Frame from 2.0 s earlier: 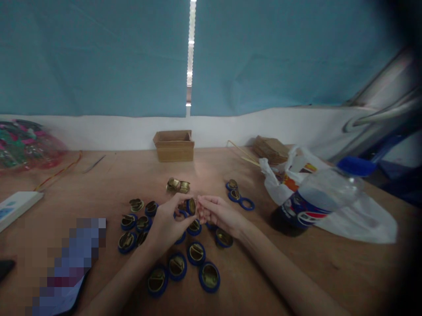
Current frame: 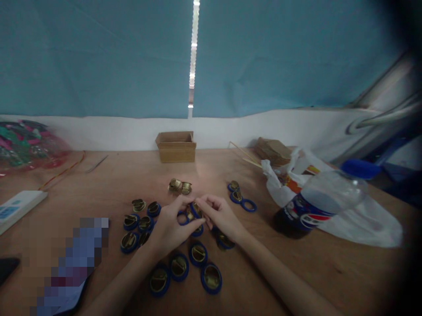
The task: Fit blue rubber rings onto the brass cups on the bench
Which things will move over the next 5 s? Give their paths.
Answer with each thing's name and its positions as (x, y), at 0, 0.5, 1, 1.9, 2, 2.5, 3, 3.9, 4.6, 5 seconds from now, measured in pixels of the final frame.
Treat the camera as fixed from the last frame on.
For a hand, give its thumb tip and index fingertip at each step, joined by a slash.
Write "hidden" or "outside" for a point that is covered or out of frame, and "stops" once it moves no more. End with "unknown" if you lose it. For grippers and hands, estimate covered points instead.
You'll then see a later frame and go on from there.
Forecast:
brass cup: (192, 212) (195, 208) (196, 208) (188, 207) (189, 207) (189, 209) (191, 209) (207, 203) (216, 203) hidden
blue rubber ring: (194, 211) (193, 207) (195, 208) (190, 206) (191, 206) (191, 208) (193, 209) (205, 205) (215, 206) hidden
left hand: (200, 218)/(197, 202) (198, 211)/(202, 203) (201, 216)/(202, 200) (192, 211)/(194, 195) (193, 212)/(194, 196) (195, 213)/(195, 198) (196, 213)/(196, 197) (183, 203)/(185, 191) (173, 201)/(178, 185) (176, 195)/(181, 182)
right hand: (197, 199)/(200, 211) (197, 199)/(202, 212) (198, 201)/(201, 203) (193, 205)/(200, 208) (193, 206)/(200, 209) (194, 206)/(200, 205) (197, 202)/(200, 199) (212, 199)/(213, 208) (218, 200)/(220, 200) (219, 204)/(212, 202)

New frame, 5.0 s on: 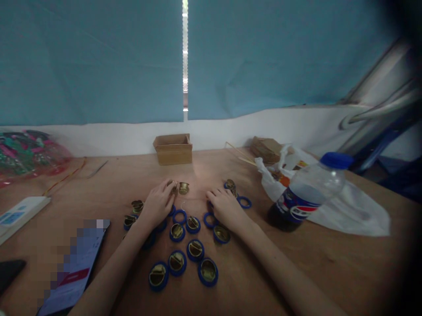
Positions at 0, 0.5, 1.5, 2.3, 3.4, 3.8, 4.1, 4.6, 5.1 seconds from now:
brass cup: (184, 188) (184, 188) (186, 187) (193, 197) (191, 200) (191, 204) (188, 200) (183, 201) (190, 196)
blue rubber ring: (171, 211) (171, 211) (171, 211) (170, 211) (183, 203) (185, 200) (185, 198) (184, 201) (189, 196)
left hand: (174, 195)/(178, 182) (174, 196)/(180, 183) (172, 196)/(179, 192) (173, 213)/(172, 209) (180, 195)/(180, 193) (185, 201)/(188, 192) (188, 203)/(186, 189) (193, 209)/(185, 195) (190, 203)/(189, 190)
right hand: (216, 202)/(209, 200) (207, 198)/(204, 199) (190, 188)/(189, 188) (197, 192)/(200, 198) (188, 195)/(192, 201) (191, 195)/(194, 199) (191, 194)/(192, 199) (191, 197)/(190, 202) (194, 190)/(192, 197)

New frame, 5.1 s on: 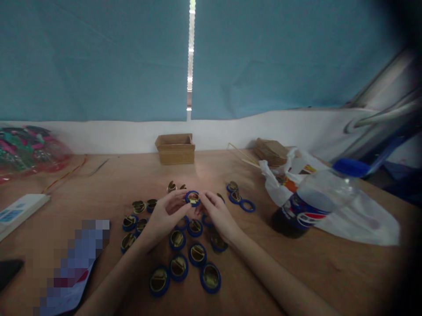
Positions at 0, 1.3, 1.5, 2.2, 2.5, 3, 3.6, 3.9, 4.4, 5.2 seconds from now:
brass cup: (193, 199) (190, 203) (191, 203) (191, 205) (189, 203) (169, 186) (170, 187) (171, 187) (173, 189) (188, 200)
blue rubber ring: (193, 198) (190, 203) (190, 203) (190, 203) (189, 199) (169, 188) (169, 189) (171, 190) (172, 190) (186, 202)
left hand: (193, 207)/(192, 192) (188, 207)/(185, 190) (189, 205)/(186, 190) (187, 202)/(187, 195) (186, 200)/(187, 191) (174, 187)/(167, 181) (175, 188)/(169, 183) (176, 190)/(171, 184) (177, 191)/(172, 185) (192, 209)/(186, 194)
right hand: (197, 193)/(195, 200) (195, 203)/(190, 204) (194, 205)/(190, 202) (195, 200)/(189, 201) (196, 199)/(191, 200) (194, 203)/(195, 205) (184, 209)/(188, 203) (186, 208)/(188, 205) (188, 202)/(192, 207) (200, 192)/(201, 204)

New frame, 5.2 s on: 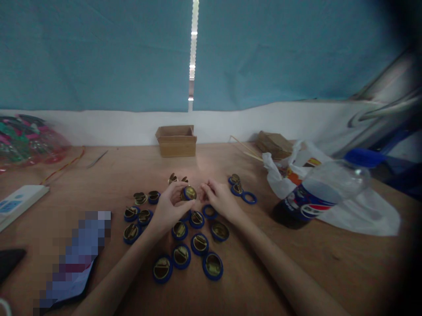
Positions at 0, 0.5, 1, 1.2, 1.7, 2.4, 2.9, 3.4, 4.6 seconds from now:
left hand: (195, 201)/(189, 186) (196, 203)/(190, 187) (199, 206)/(193, 188) (199, 206)/(193, 189) (196, 205)/(192, 186) (191, 202)/(196, 185) (189, 193)/(193, 185) (189, 191)/(193, 186) (193, 194)/(194, 187)
right hand: (202, 185)/(203, 196) (203, 180)/(207, 191) (198, 184)/(205, 199) (197, 186)/(203, 199) (197, 189)/(201, 200) (195, 190)/(196, 200) (194, 187)/(195, 198) (193, 187)/(196, 199) (197, 190)/(198, 199)

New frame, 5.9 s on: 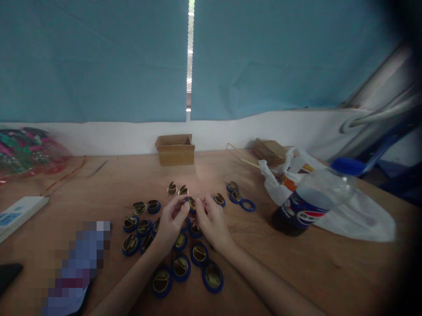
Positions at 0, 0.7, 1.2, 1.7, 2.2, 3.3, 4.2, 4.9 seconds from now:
brass cup: (191, 205) (188, 205) (185, 205) (190, 205) (225, 184) (221, 189) stops
blue rubber ring: (190, 203) (191, 203) (189, 204) (190, 205) (223, 185) (220, 191) stops
brass cup: (172, 188) (172, 188) (172, 188) (172, 188) (172, 188) hidden (150, 209) (162, 212)
left hand: (189, 202)/(192, 198) (195, 209)/(191, 195) (193, 209)/(190, 196) (194, 212)/(191, 194) (181, 201)/(185, 199) (188, 192)/(190, 189) (157, 204)/(158, 202) (169, 211)/(165, 209)
right hand: (196, 199)/(196, 210) (195, 200)/(199, 199) (199, 197)/(201, 196) (194, 201)/(194, 204) (227, 179)/(226, 183) (226, 184)/(224, 182) (186, 195)/(188, 195) (180, 195)/(185, 201)

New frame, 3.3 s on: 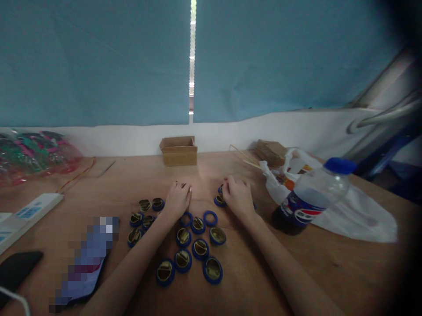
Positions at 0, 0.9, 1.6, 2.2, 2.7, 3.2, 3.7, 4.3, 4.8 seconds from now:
brass cup: hidden (155, 205) (166, 208) (171, 213) (178, 215) (182, 222) stops
left hand: (190, 191)/(192, 188) (161, 200)/(162, 200) (172, 207)/(169, 206) (179, 218)/(176, 209) (180, 220)/(180, 211) (181, 222)/(181, 219) (185, 230)/(182, 220) (181, 225)/(183, 222) (181, 225)/(185, 219)
right hand: (227, 184)/(225, 182) (188, 194)/(190, 194) (183, 194)/(187, 200) (205, 199)/(197, 204) (196, 210)/(193, 222) (192, 215)/(187, 227) (191, 216)/(190, 228) (190, 222)/(191, 229) (187, 223)/(191, 231)

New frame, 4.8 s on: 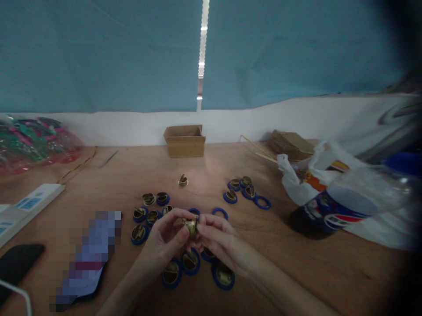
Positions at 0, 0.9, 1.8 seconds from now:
left hand: (190, 228)/(195, 220) (193, 230)/(193, 226) (187, 218)/(189, 212)
right hand: (198, 226)/(202, 235) (200, 224)/(204, 234) (197, 220)/(198, 219)

